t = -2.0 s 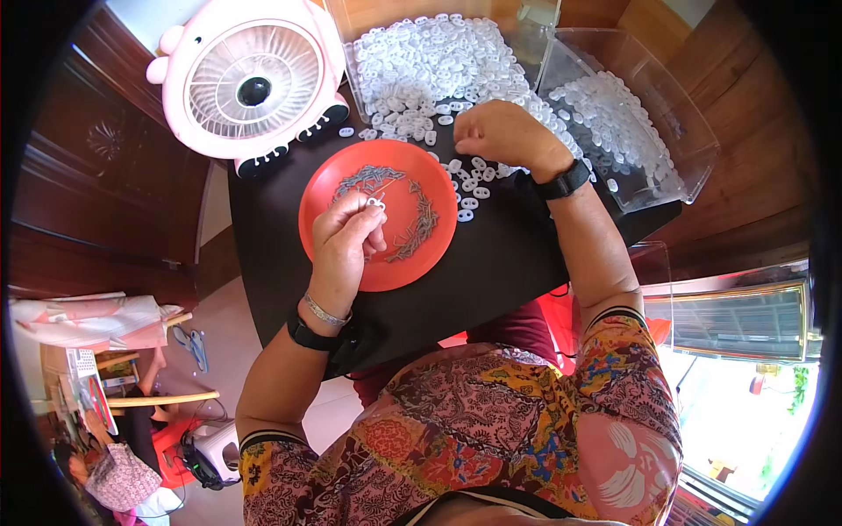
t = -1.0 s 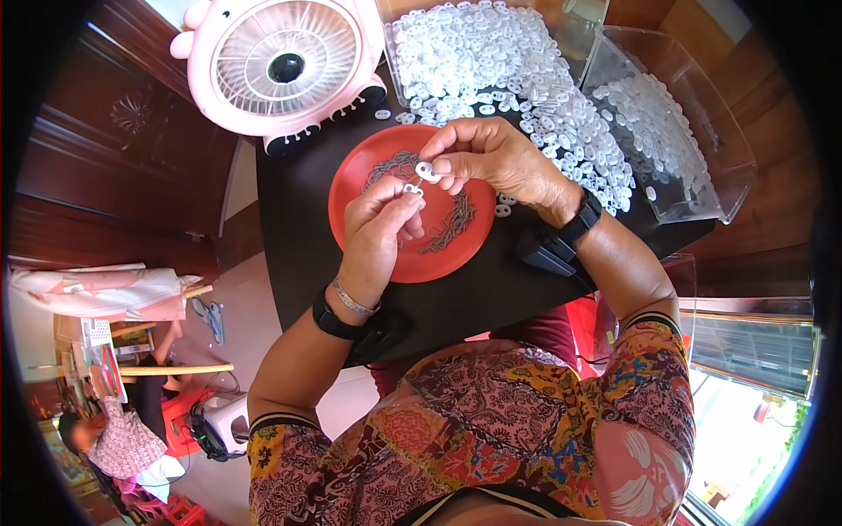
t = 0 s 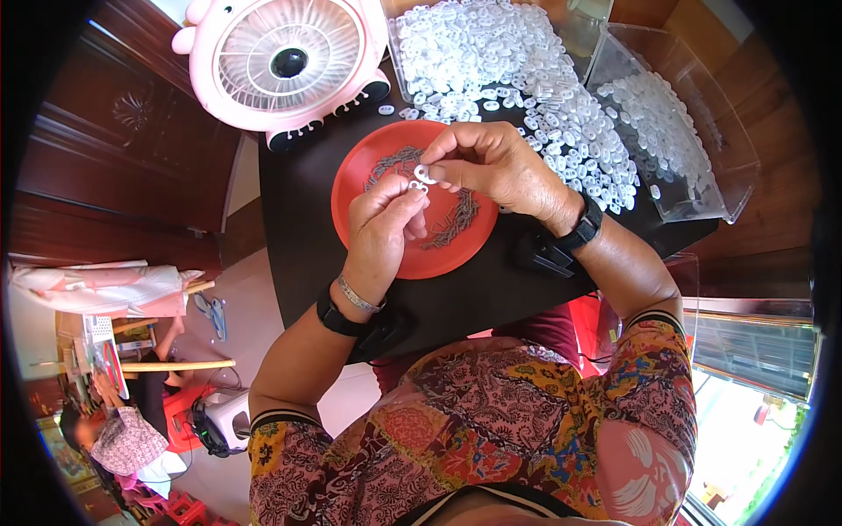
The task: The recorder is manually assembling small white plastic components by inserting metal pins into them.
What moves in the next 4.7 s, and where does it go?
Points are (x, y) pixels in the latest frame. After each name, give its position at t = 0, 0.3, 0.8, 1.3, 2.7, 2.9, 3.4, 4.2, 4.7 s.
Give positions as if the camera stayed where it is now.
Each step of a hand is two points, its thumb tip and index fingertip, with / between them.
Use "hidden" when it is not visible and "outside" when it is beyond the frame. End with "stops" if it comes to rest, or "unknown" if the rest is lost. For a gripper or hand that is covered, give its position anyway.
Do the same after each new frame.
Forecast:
white oval plastic shell: (425, 174) (419, 180) (419, 185) (422, 202) (636, 24) hidden hidden hidden hidden
left hand: (417, 191)/(424, 206) (414, 191)/(424, 205) (415, 194)/(425, 208) (405, 186)/(427, 201) (405, 188)/(428, 203) (410, 190)/(429, 204) (415, 189)/(430, 204) (402, 183)/(416, 201) (404, 183)/(415, 203)
right hand: (435, 174)/(427, 169) (431, 182)/(423, 180) (431, 187)/(423, 185) (427, 199)/(417, 183) (626, 30)/(632, 15) (531, 82)/(528, 73) (489, 131)/(491, 126) (452, 209)/(453, 189) (459, 203)/(456, 194)

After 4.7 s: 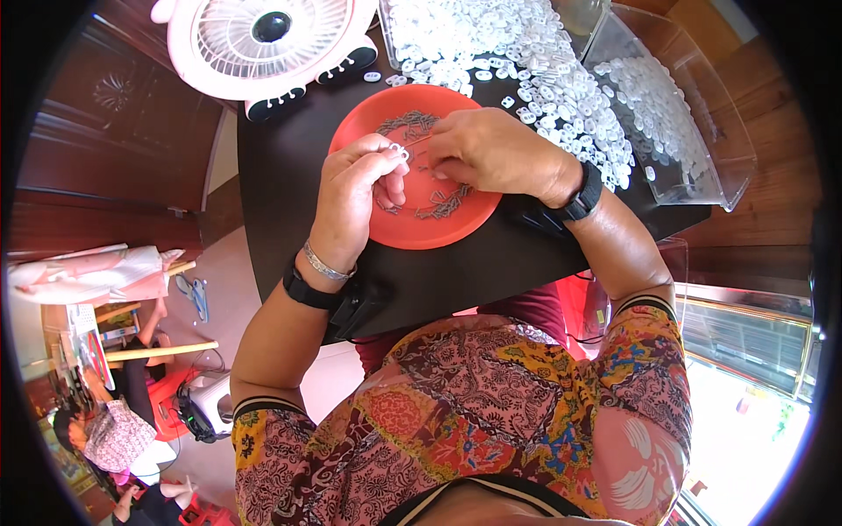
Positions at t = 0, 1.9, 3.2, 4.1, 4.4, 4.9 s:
small white plastic insert: (399, 153) hidden (414, 163) (413, 167) (414, 167) (380, 149)
right hand: (447, 173)/(444, 164) (434, 144)/(437, 144) (427, 158)/(431, 154) (490, 94)/(483, 88) (503, 86)/(500, 79) (496, 106)/(491, 92)

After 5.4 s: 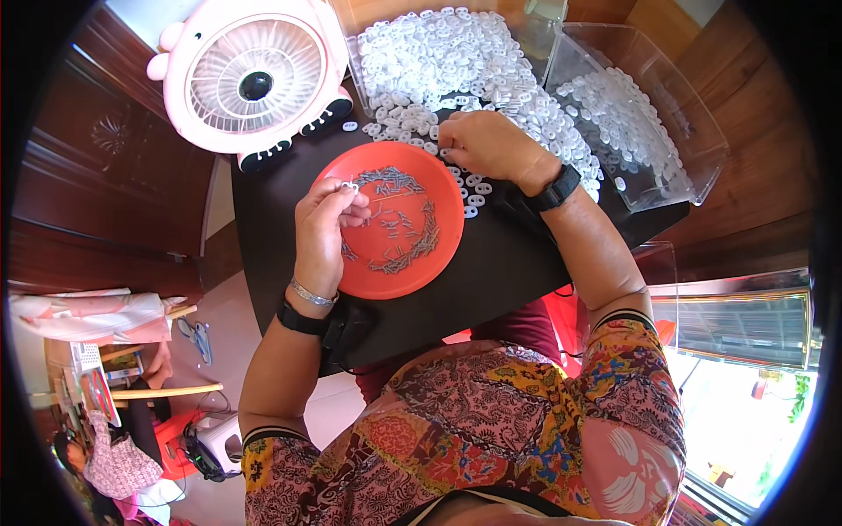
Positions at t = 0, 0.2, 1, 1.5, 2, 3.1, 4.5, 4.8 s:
small white plastic insert: (350, 187) (361, 190) (387, 202) (388, 204) (388, 204) (388, 203) hidden hidden
left hand: (344, 188)/(357, 196) (356, 192)/(370, 203) (383, 206)/(390, 223) (383, 208)/(390, 225) (385, 209)/(391, 222) (373, 200)/(394, 203) stops
right hand: (451, 151)/(450, 143) (442, 153)/(440, 145) (402, 185)/(396, 178) (404, 183)/(398, 177) (403, 191)/(395, 184) (393, 228)/(375, 190) (549, 40)/(550, 21) (456, 137)/(454, 131)

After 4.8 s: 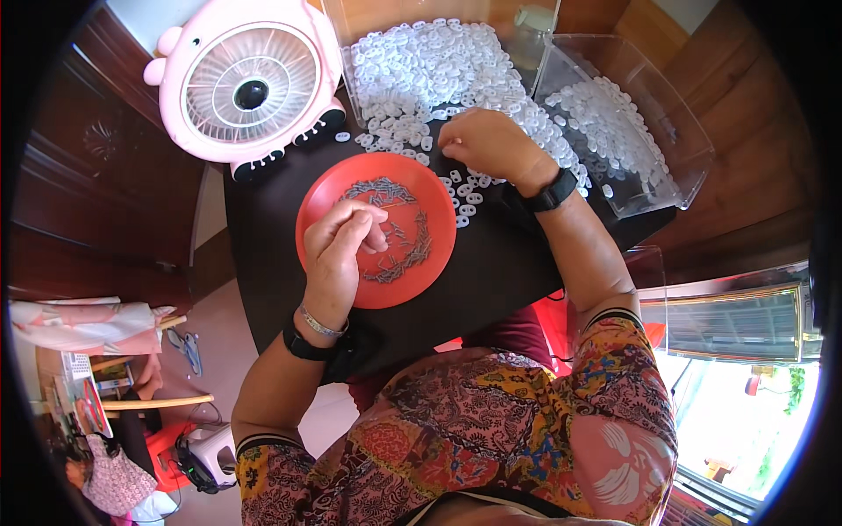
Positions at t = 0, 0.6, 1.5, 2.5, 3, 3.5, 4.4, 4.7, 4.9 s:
small white plastic insert: hidden (445, 149) (384, 210) hidden hidden hidden hidden hidden (379, 211)
right hand: (447, 148)/(445, 142) (456, 145)/(456, 143) (395, 208)/(392, 205) (418, 190)/(409, 181) (413, 199)/(414, 191) (411, 200)/(407, 191) (404, 186)/(404, 183) (401, 190)/(390, 192) (397, 203)/(392, 203)

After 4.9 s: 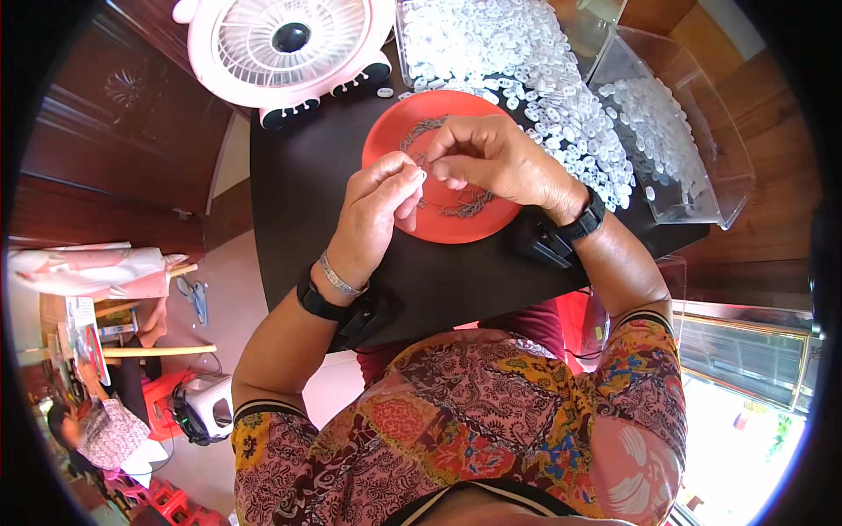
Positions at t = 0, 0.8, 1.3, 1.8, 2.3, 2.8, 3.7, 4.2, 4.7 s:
small white plastic insert: (421, 174) (423, 173) (423, 180) (425, 183) (431, 191) (434, 186) stops
thin metal pin: (426, 164) (423, 165) (424, 170) (424, 172) (432, 183) (440, 178) (431, 169) (432, 173) hidden
white oval plastic shell: hidden hidden hidden hidden hidden hidden (445, 158) (443, 165) (438, 176)
left hand: (413, 166)/(416, 196) (419, 172)/(425, 191) (417, 178)/(420, 197) (420, 183)/(419, 202) (426, 190)/(417, 211) (429, 187)/(427, 200) (421, 177)/(427, 196) (422, 179)/(426, 198) (427, 185)/(427, 204)
right hand: (440, 168)/(435, 167) (431, 158)/(424, 163) (433, 169)/(430, 169) (433, 171)/(434, 172) (438, 186)/(446, 185) (529, 103)/(534, 103) (451, 149)/(440, 143) (448, 155)/(437, 152) (441, 168)/(432, 164)

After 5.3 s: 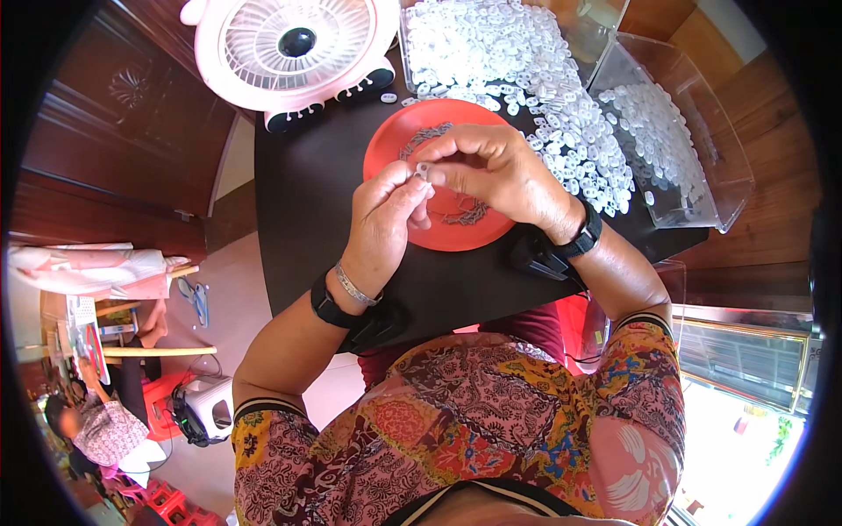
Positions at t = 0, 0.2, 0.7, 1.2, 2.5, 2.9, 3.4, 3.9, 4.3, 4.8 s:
small white plastic insert: hidden hidden hidden hidden hidden hidden (506, 113) (453, 157) (430, 182) (426, 176)
left hand: (419, 179)/(431, 195) (412, 175)/(432, 185) (415, 174)/(437, 180) (414, 177)/(442, 184) (436, 195)/(446, 206) (430, 191)/(443, 202) (431, 194)/(444, 204) (434, 186)/(444, 192) (430, 186)/(433, 202) (426, 183)/(428, 198)
right hand: (432, 180)/(425, 166) (432, 196)/(420, 162) (431, 198)/(414, 158) (432, 197)/(424, 166) (554, 121)/(552, 114) (541, 98)/(542, 98) (511, 111)/(514, 109) (465, 156)/(455, 146) (443, 184)/(435, 175) (442, 183)/(443, 178)

